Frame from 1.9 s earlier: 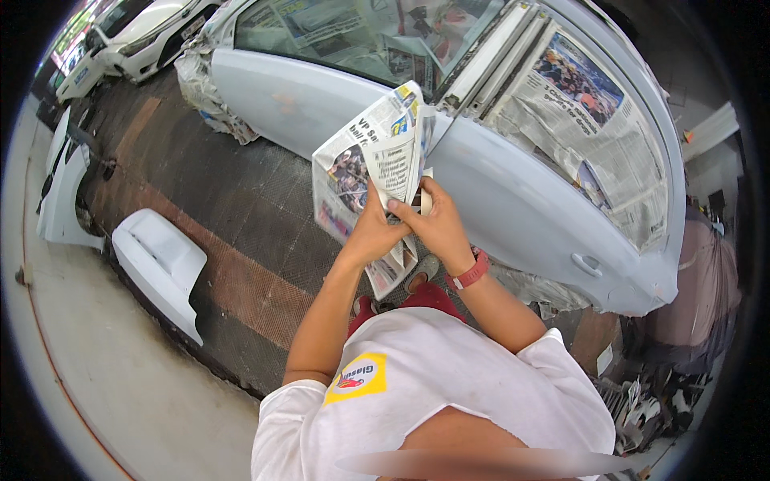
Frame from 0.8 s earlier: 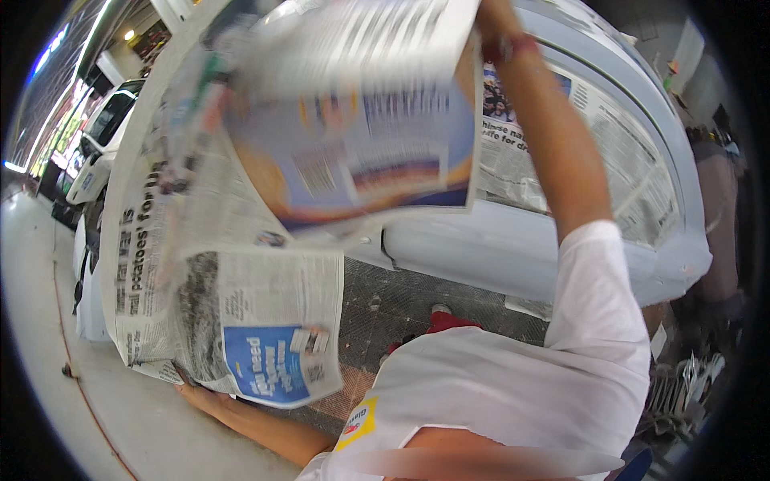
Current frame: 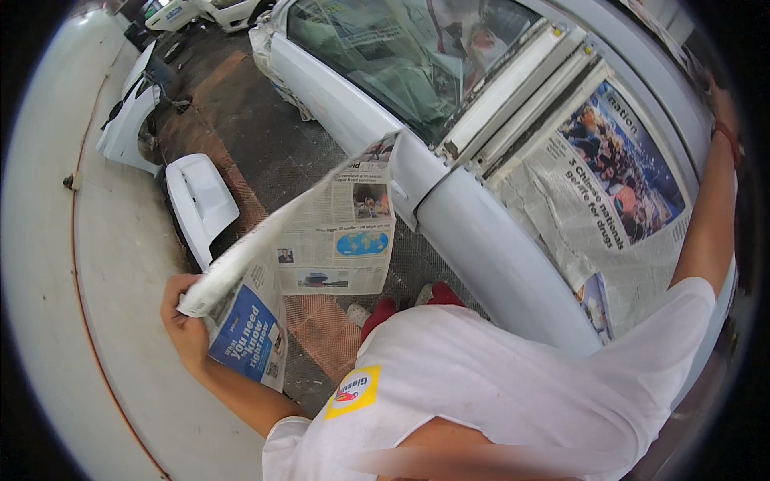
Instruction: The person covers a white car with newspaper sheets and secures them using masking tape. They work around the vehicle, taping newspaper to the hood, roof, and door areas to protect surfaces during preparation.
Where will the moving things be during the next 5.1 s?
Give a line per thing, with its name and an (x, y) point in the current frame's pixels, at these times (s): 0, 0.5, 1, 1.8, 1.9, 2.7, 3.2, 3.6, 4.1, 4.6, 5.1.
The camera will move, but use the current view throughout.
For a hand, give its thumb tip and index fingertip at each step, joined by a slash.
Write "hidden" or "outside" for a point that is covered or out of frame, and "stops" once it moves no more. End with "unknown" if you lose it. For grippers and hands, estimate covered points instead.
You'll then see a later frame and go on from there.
newspaper sheet with blue advert: (286, 247) (331, 303) (407, 280) (435, 271) (435, 272) (367, 257) (333, 254) (329, 229) (324, 201) (291, 216) (239, 240)
masking tape roll: hidden (407, 231) hidden hidden hidden hidden hidden hidden hidden hidden (264, 216)
white car front door: (361, 102) (361, 102) (361, 102) (356, 127) (351, 129) (220, 192) (195, 187) (211, 174) stops
left hand: (199, 294)/(197, 281) (258, 354)/(273, 323) (471, 134)/(454, 75) (449, 148)/(453, 103) (439, 155)/(440, 111) (168, 273)/(164, 284) (137, 259)/(135, 267) (132, 254)/(129, 258) (132, 246)/(131, 250) (139, 245)/(137, 246) (227, 244)/(218, 227)

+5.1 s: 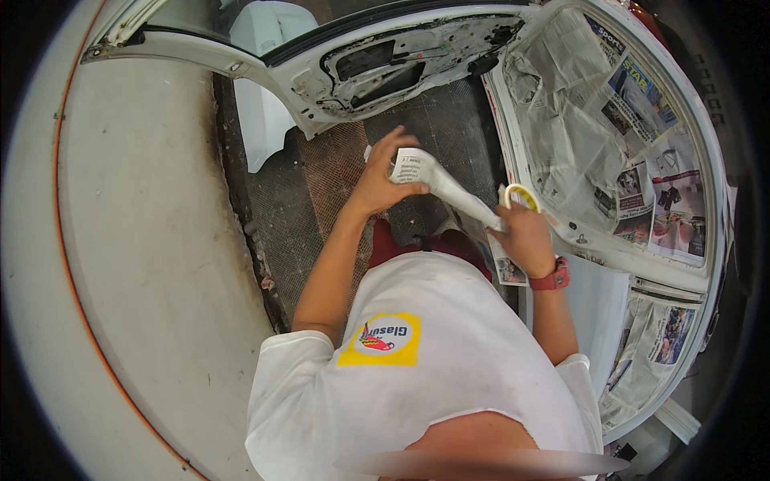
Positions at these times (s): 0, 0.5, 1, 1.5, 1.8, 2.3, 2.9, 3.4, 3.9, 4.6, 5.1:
newspaper sheet with blue advert: (448, 190) (468, 172) (535, 199) (549, 244) (557, 236) (513, 270) (502, 302) (526, 297) (489, 304) (544, 281) (524, 274)
masking tape roll: (521, 202) (584, 169) (609, 185) (561, 254) (553, 258) (550, 248) (541, 252) (524, 189) (512, 184) (581, 226) (602, 186)
left hand: (427, 183)/(409, 138) (389, 122)/(377, 118) (487, 194)/(471, 179) (562, 253)/(562, 237) (554, 250)/(552, 245) (520, 239)/(523, 211) (509, 258)/(503, 251) (516, 323)/(493, 308) (525, 372)/(499, 353) (519, 265)/(531, 247) (508, 250)/(514, 245)
right hand: (490, 232)/(499, 216) (557, 181)/(563, 173) (591, 179)/(596, 167) (559, 276)/(568, 222) (553, 261)/(551, 242) (551, 252)/(549, 237) (534, 279)/(529, 260) (523, 193)/(518, 166) (507, 187)/(492, 181) (561, 250)/(566, 242) (589, 194)/(599, 162)

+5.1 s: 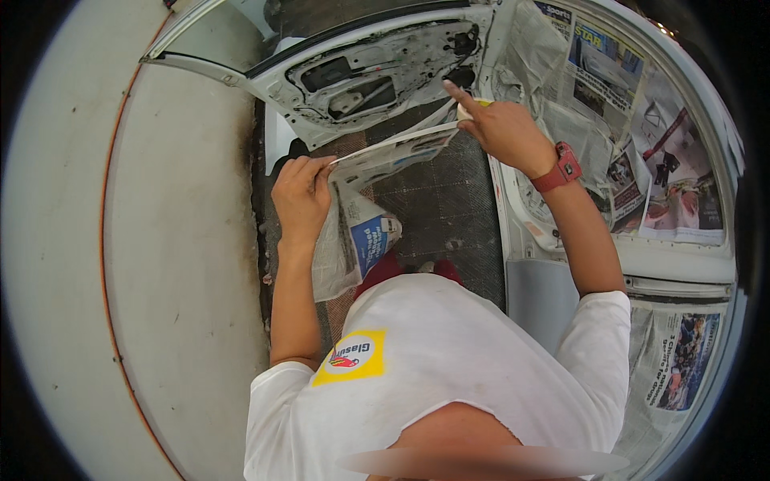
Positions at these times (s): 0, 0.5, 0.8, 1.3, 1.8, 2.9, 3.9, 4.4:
newspaper sheet with blue advert: (361, 198) (360, 184) (371, 178) (399, 193) (420, 186) (368, 102) (301, 39) (310, 26)
masking tape roll: (475, 111) (464, 129) (472, 102) (465, 109) hidden outside (388, 29) outside
left hand: (329, 166)/(330, 158) (320, 170)/(320, 165) (321, 170)/(318, 165) (368, 163)/(354, 127) (410, 184)/(410, 181) (322, 147)/(321, 143) (221, 59)/(226, 47) (197, 53)/(193, 53)
right hand: (462, 124)/(448, 81) (452, 139)/(454, 134) (452, 119)/(458, 111) (437, 150)/(427, 138) (458, 163)/(454, 143) (402, 15)/(406, 13) (360, 42)/(365, 37) (353, 3)/outside

